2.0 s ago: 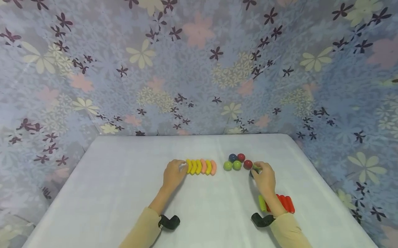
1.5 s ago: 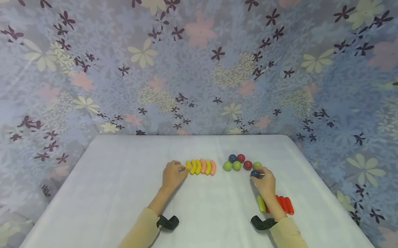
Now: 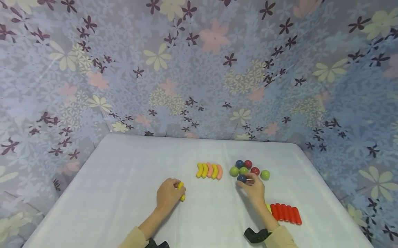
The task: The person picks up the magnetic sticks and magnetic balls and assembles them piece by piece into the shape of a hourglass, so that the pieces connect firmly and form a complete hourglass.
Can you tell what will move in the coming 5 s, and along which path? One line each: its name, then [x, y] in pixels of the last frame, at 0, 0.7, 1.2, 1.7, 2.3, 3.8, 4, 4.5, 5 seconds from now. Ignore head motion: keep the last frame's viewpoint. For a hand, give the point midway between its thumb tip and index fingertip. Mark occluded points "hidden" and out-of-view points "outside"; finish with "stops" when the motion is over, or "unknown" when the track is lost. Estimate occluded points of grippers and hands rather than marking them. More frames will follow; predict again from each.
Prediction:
yellow curved magnetic stick: [182, 191] [190, 198] [186, 203] [186, 205] [186, 207] [189, 209] [191, 211] [198, 213] [196, 214]
dark blue magnetic ball: [242, 179] [203, 187] [194, 189] [191, 190] [191, 190] [189, 192] [189, 193] [188, 201] [187, 201]
pink curved magnetic stick: [220, 172] [220, 172] [220, 172] [220, 171] [223, 172] [201, 187] [199, 185] [191, 188] [191, 189]
left hand: [188, 184] [197, 190] [197, 189] [198, 189] [198, 188] [198, 191] [197, 191] [195, 188] [195, 189]
right hand: [245, 177] [208, 185] [199, 188] [218, 172] [227, 173] [210, 185] [215, 180] [246, 168] [248, 170]

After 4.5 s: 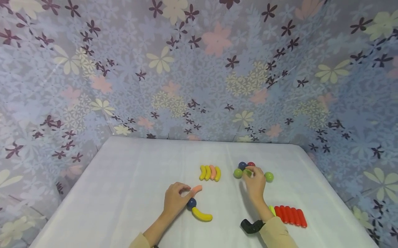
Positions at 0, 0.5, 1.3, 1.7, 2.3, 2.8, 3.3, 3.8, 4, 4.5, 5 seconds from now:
yellow curved magnetic stick: [201, 216] [200, 217] [200, 217] [199, 218] [201, 225] [201, 223] [203, 229] [204, 226] [204, 224] stops
dark blue magnetic ball: [192, 203] [190, 204] [190, 204] [190, 205] [189, 214] [189, 213] [189, 219] stops
pink curved magnetic stick: [194, 191] [194, 191] [195, 190] [196, 190] [191, 201] [191, 198] [187, 208] stops
green magnetic ball: [248, 173] [248, 174] [225, 179] [209, 186] [200, 191] [200, 189] [198, 194] [196, 191] [195, 191] [193, 190] [191, 190]
yellow curved magnetic stick: [218, 174] [218, 174] [218, 174] [218, 174] [218, 174] [218, 172] [222, 175] [220, 183] [213, 184] [207, 188] [205, 190]
red magnetic ball: [259, 172] [261, 171] [270, 164] stops
left hand: [198, 191] [197, 191] [200, 190] [200, 190] [200, 188] [204, 185] [205, 191] [203, 189] [202, 189] stops
right hand: [249, 170] [251, 171] [229, 176] [213, 183] [208, 184] [219, 173] [226, 177] [226, 181] [219, 183] [211, 187] [223, 177]

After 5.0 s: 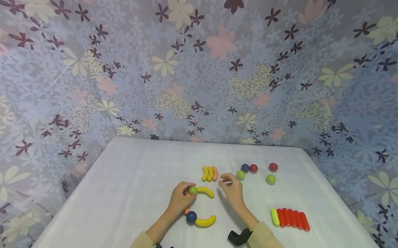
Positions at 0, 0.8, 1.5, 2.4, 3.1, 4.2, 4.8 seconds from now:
yellow curved magnetic stick: [206, 223] [207, 222] [207, 221] [208, 221] [211, 218] [217, 211] [221, 209]
dark blue magnetic ball: [192, 217] [192, 221] [192, 221] [192, 220] [197, 221] [206, 218] [210, 216]
pink curved magnetic stick: [187, 208] [184, 212] [183, 212] [183, 213] [186, 214] [193, 211] [197, 210]
yellow curved magnetic stick: [206, 191] [201, 191] [198, 189] [198, 188] [199, 189] [204, 188] [208, 188]
green magnetic ball: [240, 176] [240, 177] [220, 191] [209, 196] [210, 194] [216, 195] [218, 194]
right hand: [225, 178] [243, 174] [224, 189] [220, 200] [217, 204] [222, 196] [224, 194]

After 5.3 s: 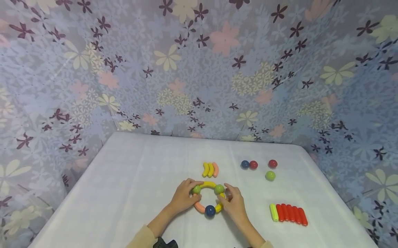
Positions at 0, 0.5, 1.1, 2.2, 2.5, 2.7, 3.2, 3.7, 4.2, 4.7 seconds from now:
lime straight magnetic stick: [274, 212] [274, 212] [273, 211] [261, 199] [245, 185] [237, 183] [225, 181] stops
right hand: [227, 189] [274, 201] [278, 207] [266, 194] [249, 184] [242, 181] [230, 178] [225, 183] [226, 183] [246, 185]

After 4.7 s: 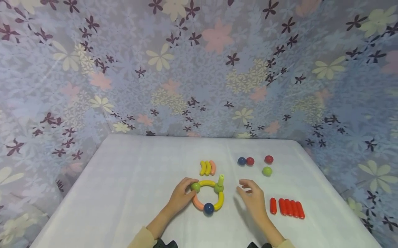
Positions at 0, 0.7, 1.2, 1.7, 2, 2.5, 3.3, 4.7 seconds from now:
yellow curved magnetic stick: [221, 201] [221, 201] [221, 201] [221, 201] [221, 201] [221, 201] [221, 190] [221, 187]
dark blue magnetic ball: [208, 208] [208, 208] [208, 208] [208, 208] [208, 208] [208, 208] [220, 206] [227, 201]
pink curved magnetic stick: [197, 203] [197, 203] [197, 203] [197, 203] [197, 203] [197, 203] [206, 209] [214, 209]
green magnetic ball: [195, 187] [195, 187] [195, 187] [195, 187] [195, 187] [195, 187] [197, 197] [201, 203]
yellow curved magnetic stick: [207, 183] [207, 183] [207, 183] [207, 183] [207, 183] [207, 183] [203, 185] [201, 189]
green magnetic ball: [218, 188] [218, 188] [218, 188] [218, 188] [218, 188] [218, 188] [214, 184] [210, 182]
lime straight magnetic stick: [221, 180] [221, 180] [221, 180] [221, 180] [221, 180] [221, 180] [215, 176] [211, 174]
red straight magnetic stick: [273, 205] [268, 202] [263, 201] [241, 194] [224, 194] [212, 202] [222, 199] [229, 193]
right hand: [243, 183] [272, 200] [267, 198] [244, 192] [226, 192] [214, 201] [222, 198] [281, 195]

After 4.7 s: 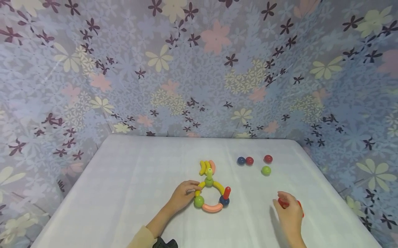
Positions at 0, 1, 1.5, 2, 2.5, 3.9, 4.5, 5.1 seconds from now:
red straight magnetic stick: hidden [286, 203] [262, 192] [217, 194] [202, 196] stops
green magnetic ball: [266, 170] [266, 170] [266, 170] [266, 170] [266, 170] [266, 171] [267, 172] [251, 175]
right hand: [279, 194] [289, 199] [266, 189] [219, 192] [205, 194] [268, 166] [270, 171] [256, 172]

